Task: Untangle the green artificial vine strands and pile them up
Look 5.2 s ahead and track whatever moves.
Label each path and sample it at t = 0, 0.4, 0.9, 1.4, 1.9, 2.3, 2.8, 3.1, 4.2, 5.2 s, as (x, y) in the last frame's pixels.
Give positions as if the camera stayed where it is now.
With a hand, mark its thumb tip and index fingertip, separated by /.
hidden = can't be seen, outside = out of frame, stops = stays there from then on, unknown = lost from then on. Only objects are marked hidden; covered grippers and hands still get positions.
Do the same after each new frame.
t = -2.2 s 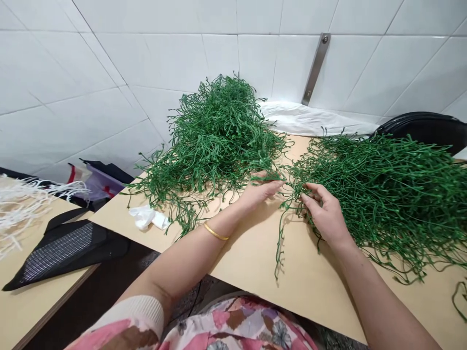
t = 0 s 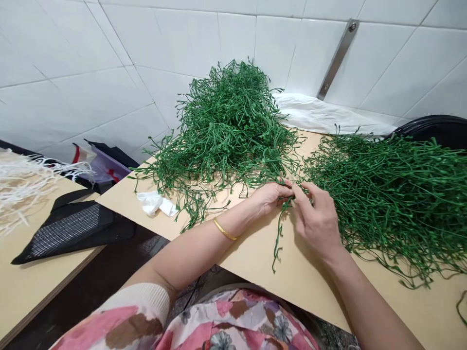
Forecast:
small tangled bunch of green artificial vine strands: (287, 199) (293, 198) (289, 191) (292, 195) (297, 189) (298, 195) (293, 189) (295, 194) (282, 183) (300, 199)
left hand: (294, 193)/(289, 185) (292, 192)/(291, 187) (284, 185)/(284, 182) (291, 194)/(288, 191) (292, 191)/(280, 186) (301, 198)/(297, 201) (295, 185)/(281, 185) (294, 197)/(278, 199) (286, 149)/(292, 141) (301, 147)/(290, 150)
right hand: (299, 207)/(291, 188) (315, 203)/(305, 195) (318, 205)/(307, 196) (295, 201)/(294, 197) (317, 198)/(312, 197) (319, 195)/(318, 199) (312, 200)/(303, 192) (317, 200)/(308, 192) (299, 216)/(289, 215) (326, 202)/(319, 195)

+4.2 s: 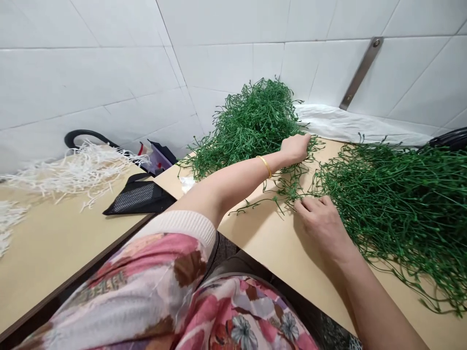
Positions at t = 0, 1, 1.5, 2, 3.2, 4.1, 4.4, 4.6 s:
small tangled bunch of green artificial vine strands: (293, 182) (309, 197) (304, 199) (300, 202) (293, 193) (312, 189) (302, 199) (295, 193)
short green vine sprig: hidden (260, 234) (264, 230) (268, 190) (257, 187) stops
left hand: (301, 152)/(307, 145) (311, 148)/(301, 150) (267, 218)/(266, 218) (268, 179)/(268, 184) (305, 182)/(301, 182) (306, 168)/(301, 175) (305, 206)/(304, 206) (298, 203)/(296, 201)
right hand: (306, 211)/(297, 210) (334, 201)/(328, 194) unknown

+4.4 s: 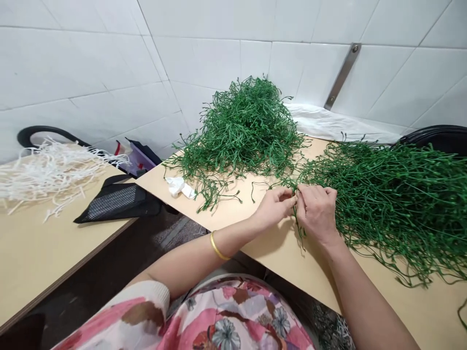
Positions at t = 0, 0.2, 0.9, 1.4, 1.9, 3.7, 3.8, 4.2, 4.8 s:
small tangled bunch of green artificial vine strands: (293, 194) (286, 190) (285, 193) (271, 168) (296, 170) (298, 193) (298, 196) (296, 191) (301, 178)
left hand: (297, 202)/(295, 201) (289, 199)/(288, 197) (287, 198)/(282, 197) (261, 138)/(260, 141) (270, 155)/(270, 160) unknown
right hand: (299, 194)/(296, 190) (296, 195)/(291, 193) (297, 196)/(294, 195) (294, 202)/(292, 204) (326, 181)/(325, 179) (294, 203)/(297, 207) (292, 198)/(295, 204) (305, 185)/(298, 191) (334, 176)/(326, 176)

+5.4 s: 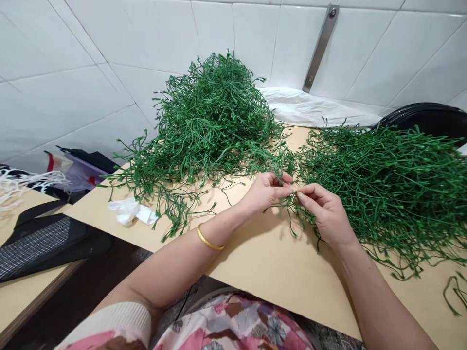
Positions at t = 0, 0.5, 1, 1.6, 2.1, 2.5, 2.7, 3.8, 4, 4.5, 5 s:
small tangled bunch of green artificial vine strands: (290, 192) (290, 191) (290, 199) (287, 199) (288, 197) (288, 201) (285, 201) (293, 196) (290, 191) (286, 191) (292, 182)
left hand: (296, 192)/(293, 183) (294, 199)/(291, 197) (289, 199)/(287, 195) (290, 201)/(289, 202) (295, 196)/(289, 195) (293, 194)/(285, 191) (291, 193)/(285, 192) (292, 196)/(288, 195) (289, 190)/(283, 188) (288, 188)/(281, 184) (290, 188)/(282, 193)
right hand: (299, 195)/(297, 195) (298, 192)/(290, 190) (296, 199)/(284, 191) (299, 200)/(292, 202) (321, 180)/(317, 190) (301, 193)/(297, 191) (295, 198)/(291, 191) (313, 185)/(308, 187) (319, 191)/(315, 191) (293, 199)/(290, 201) (306, 190)/(306, 198)

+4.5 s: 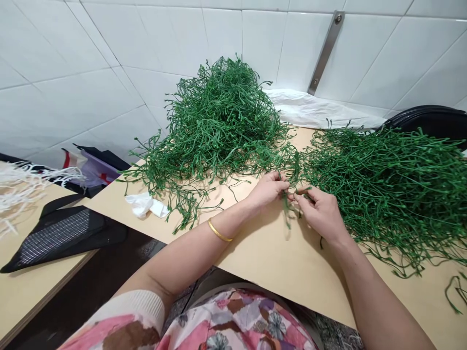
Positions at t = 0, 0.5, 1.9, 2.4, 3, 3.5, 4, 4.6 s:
small tangled bunch of green artificial vine strands: (290, 189) (296, 180) (293, 195) (295, 195) (283, 188) (286, 187) (290, 191) (295, 199)
left hand: (292, 186)/(286, 182) (294, 186)/(286, 190) (301, 194)/(297, 194) (303, 192)/(296, 195) (284, 173)/(288, 178) (286, 178)/(289, 175) (296, 179)/(296, 178) (294, 193)/(293, 184)
right hand: (296, 196)/(294, 198) (310, 188)/(309, 195) (301, 191)/(296, 191) (301, 189)/(308, 201) (353, 176)/(361, 177) (326, 180)/(322, 177) (291, 189)/(290, 188) (296, 196)/(294, 192)

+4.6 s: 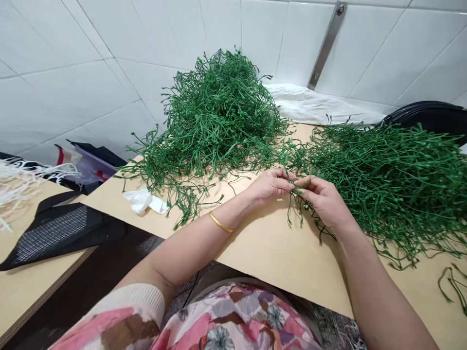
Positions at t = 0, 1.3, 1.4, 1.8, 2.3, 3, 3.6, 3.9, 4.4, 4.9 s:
left hand: (295, 188)/(293, 179) (291, 191)/(294, 183) (292, 191)/(294, 182) (289, 192)/(287, 195) (286, 191)/(286, 193) (293, 187)/(289, 189) (293, 186)/(289, 190) (298, 180)/(286, 189) (297, 176)/(284, 181) (291, 172)/(283, 181)
right hand: (296, 191)/(294, 188) (296, 188)/(289, 190) (297, 186)/(291, 190) (295, 184)/(294, 194) (291, 187)/(297, 198) (308, 183)/(306, 178) (296, 188)/(288, 184) (294, 187)/(290, 185) (299, 182)/(298, 186) (317, 172)/(317, 179)

